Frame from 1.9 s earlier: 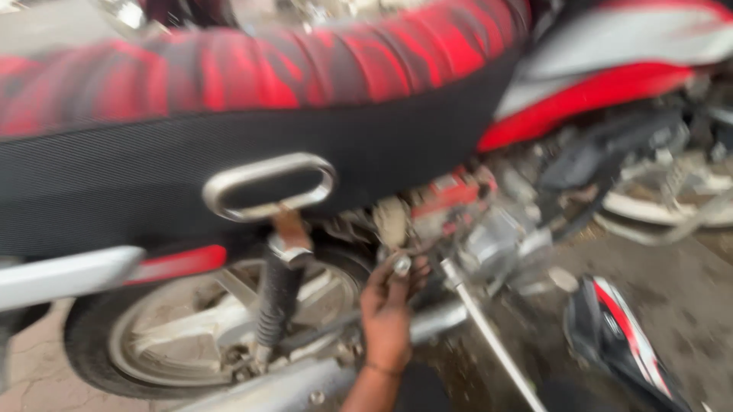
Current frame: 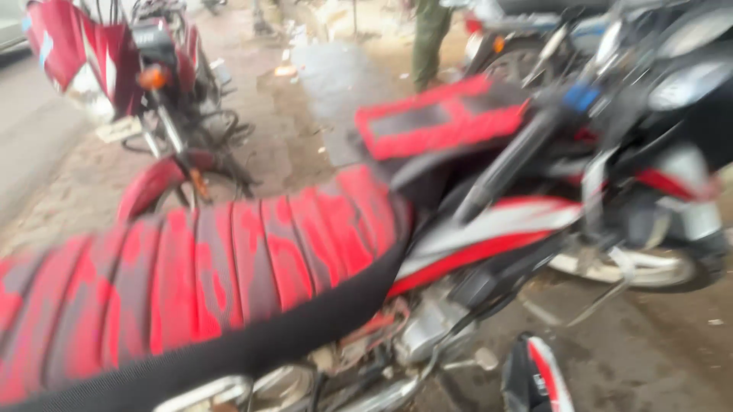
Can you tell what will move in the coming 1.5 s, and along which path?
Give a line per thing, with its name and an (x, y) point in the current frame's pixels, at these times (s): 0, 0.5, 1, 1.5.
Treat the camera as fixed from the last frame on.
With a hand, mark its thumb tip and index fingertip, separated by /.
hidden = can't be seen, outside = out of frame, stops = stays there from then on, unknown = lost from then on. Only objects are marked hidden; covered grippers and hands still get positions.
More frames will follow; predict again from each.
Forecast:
red and black tank cover bag: (444, 120) (444, 120) (557, 181) (564, 185)

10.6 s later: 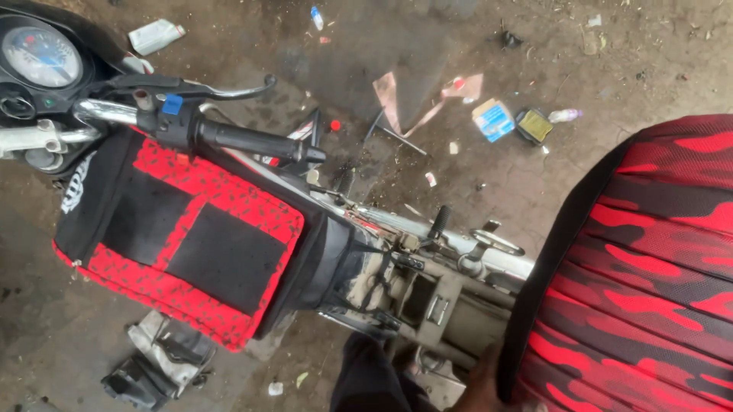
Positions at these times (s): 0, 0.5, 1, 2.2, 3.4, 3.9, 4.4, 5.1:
red and black camouflage motorcycle seat: (630, 275) (668, 324) (638, 321) (584, 284) stops
black tie strap: (387, 272) (387, 272) (387, 272) (368, 276) (374, 274) (372, 274) (370, 276) (361, 272)
left hand: (534, 401)/(511, 330) outside/(557, 358) (456, 350)/(456, 346) (362, 289)/(364, 279) (361, 285)/(367, 276) (361, 287)/(366, 279) (359, 290)/(363, 277) (351, 282)/(347, 279)

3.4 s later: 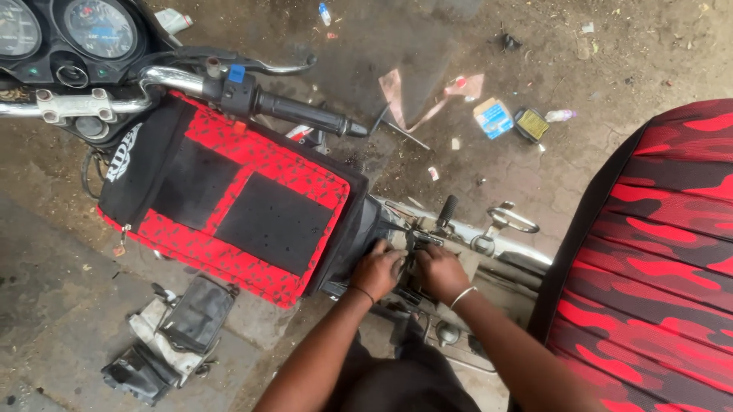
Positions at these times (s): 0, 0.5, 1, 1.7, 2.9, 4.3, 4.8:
black tie strap: (409, 253) (408, 253) (406, 255) (398, 251) (386, 247) (391, 242) (391, 250)
left hand: (401, 262)/(406, 253) (400, 264)/(405, 256) (401, 266)/(404, 253) (392, 258)/(388, 255) (381, 256)/(376, 249) (382, 246)/(385, 232) (381, 246)/(388, 244)
right hand: (418, 268)/(418, 256) (413, 266)/(416, 251) (427, 271)/(426, 261) (402, 267)/(401, 253) (393, 254)/(388, 242) (399, 255)/(397, 247) (399, 253)/(402, 252)

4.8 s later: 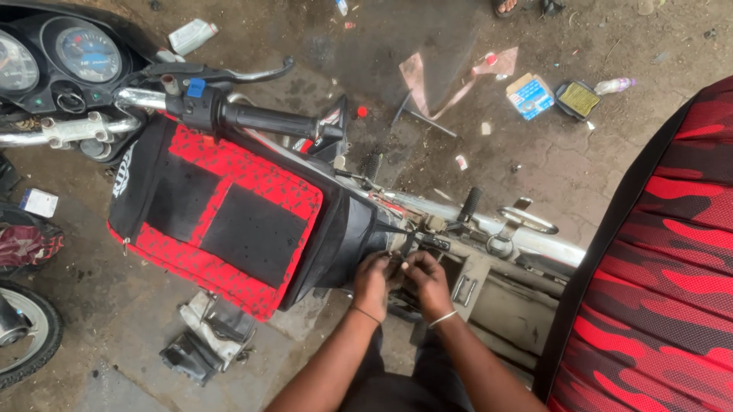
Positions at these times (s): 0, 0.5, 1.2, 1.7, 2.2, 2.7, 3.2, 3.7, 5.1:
black tie strap: (399, 260) (398, 268) (406, 262) (414, 259) (420, 255) (418, 256) (418, 257) (416, 256) (416, 266)
left hand: (387, 257)/(394, 255) (385, 274)/(389, 271) (390, 283)/(396, 275) (398, 274)/(408, 261) (408, 266)/(408, 259) (409, 269)/(404, 258) (409, 266)/(407, 260) (410, 266)/(406, 259) (406, 275)/(414, 262)
right hand: (405, 266)/(407, 264) (410, 269)/(402, 247) (409, 267)/(409, 260) (416, 270)/(417, 262) (417, 273)/(420, 262) (415, 272)/(419, 260) (417, 275)/(423, 267) (419, 269)/(420, 259) (424, 282)/(426, 279)

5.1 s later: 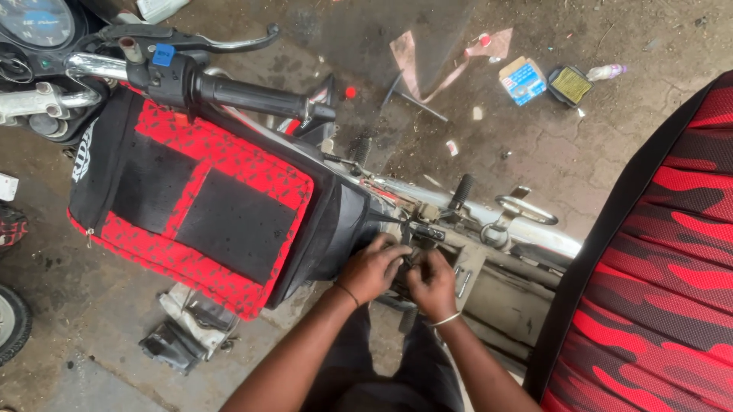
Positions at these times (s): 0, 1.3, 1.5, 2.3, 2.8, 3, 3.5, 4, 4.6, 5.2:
black tie strap: (408, 252) (411, 259) (412, 260) (419, 287) (422, 280) (414, 282) (412, 285) (416, 289) (419, 293) (421, 296)
left hand: (397, 263)/(406, 249) (410, 250)/(412, 224) (379, 304)/(380, 297) (402, 291)/(408, 294) (406, 282)/(409, 291) (399, 286)/(403, 290) (404, 294)/(409, 296) (400, 290)/(403, 293) (412, 299)/(409, 310) (405, 288)/(407, 287)
right hand: (416, 269)/(419, 266) (400, 355)/(392, 350) (432, 328)/(426, 323) (417, 318)/(413, 306) (430, 340)/(428, 324) (431, 337)/(426, 318) (429, 333)/(427, 319) (431, 338)/(428, 322) (422, 292)/(426, 263) (423, 300)/(431, 307)

